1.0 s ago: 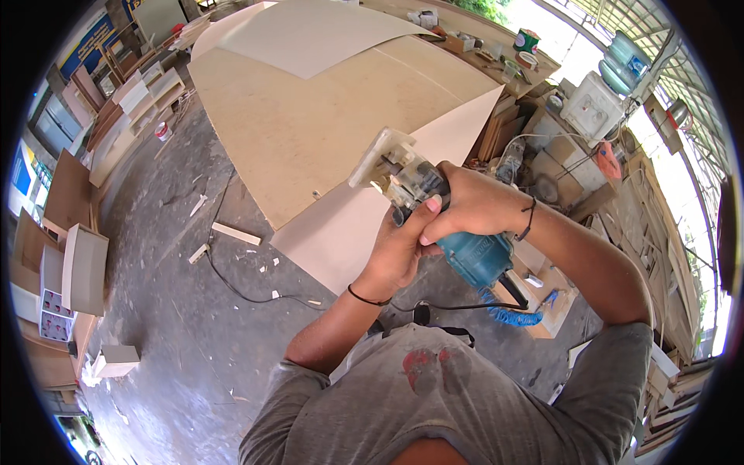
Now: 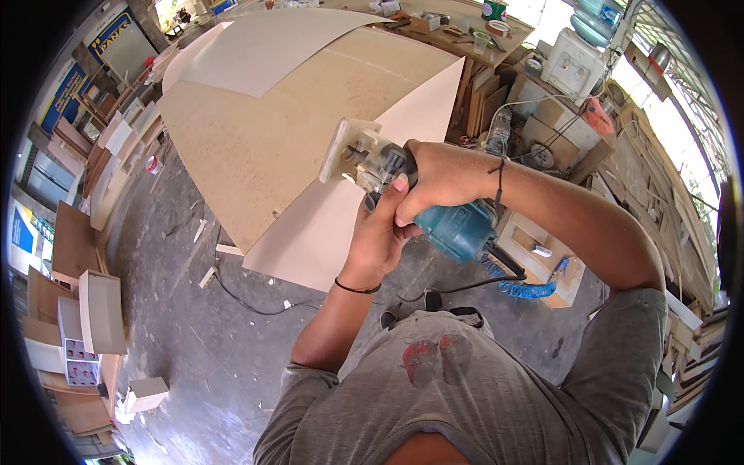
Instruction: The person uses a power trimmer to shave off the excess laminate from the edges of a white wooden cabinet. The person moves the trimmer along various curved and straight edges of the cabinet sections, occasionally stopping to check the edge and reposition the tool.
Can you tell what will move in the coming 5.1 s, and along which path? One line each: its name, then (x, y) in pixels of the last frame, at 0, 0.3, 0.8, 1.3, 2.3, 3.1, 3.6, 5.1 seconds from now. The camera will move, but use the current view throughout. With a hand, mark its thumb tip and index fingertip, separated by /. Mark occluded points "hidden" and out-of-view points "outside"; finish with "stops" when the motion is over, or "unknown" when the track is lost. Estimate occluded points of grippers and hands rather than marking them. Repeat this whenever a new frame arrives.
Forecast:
teal power trimmer: (418, 201) (419, 196) (421, 193) (423, 189) (418, 193) (427, 189) (429, 180) (442, 161)
left hand: (399, 177)/(404, 170) (392, 172)/(407, 168) (396, 170)/(409, 167) (398, 167)/(410, 162) (400, 170)/(405, 166) (409, 164)/(413, 157) (341, 185)/(338, 142) (352, 152)/(378, 88)
right hand: (405, 220)/(415, 172) (404, 216)/(413, 170) (407, 214)/(414, 168) (410, 209)/(416, 163) (408, 214)/(416, 169) (415, 208)/(424, 159) (416, 201)/(425, 158) (430, 179)/(434, 141)

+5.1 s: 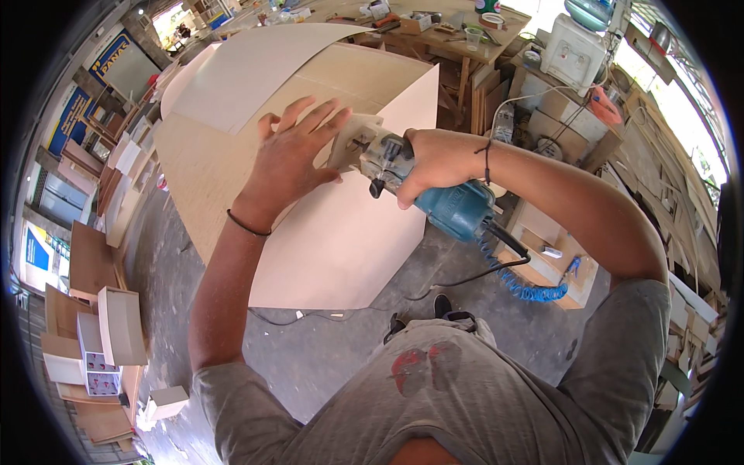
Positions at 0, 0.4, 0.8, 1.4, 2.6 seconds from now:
teal power trimmer: (420, 184) (423, 170) (429, 160) (440, 145) (457, 124)
left hand: (329, 180)/(346, 113) (333, 172)/(353, 106) (339, 160)/(362, 95) (349, 146)/(374, 85) (375, 122)/(398, 67)
right hand: (404, 206)/(413, 160) (410, 196)/(418, 155) (418, 184)/(423, 148) (431, 168)/(434, 138) (451, 141)/(450, 125)

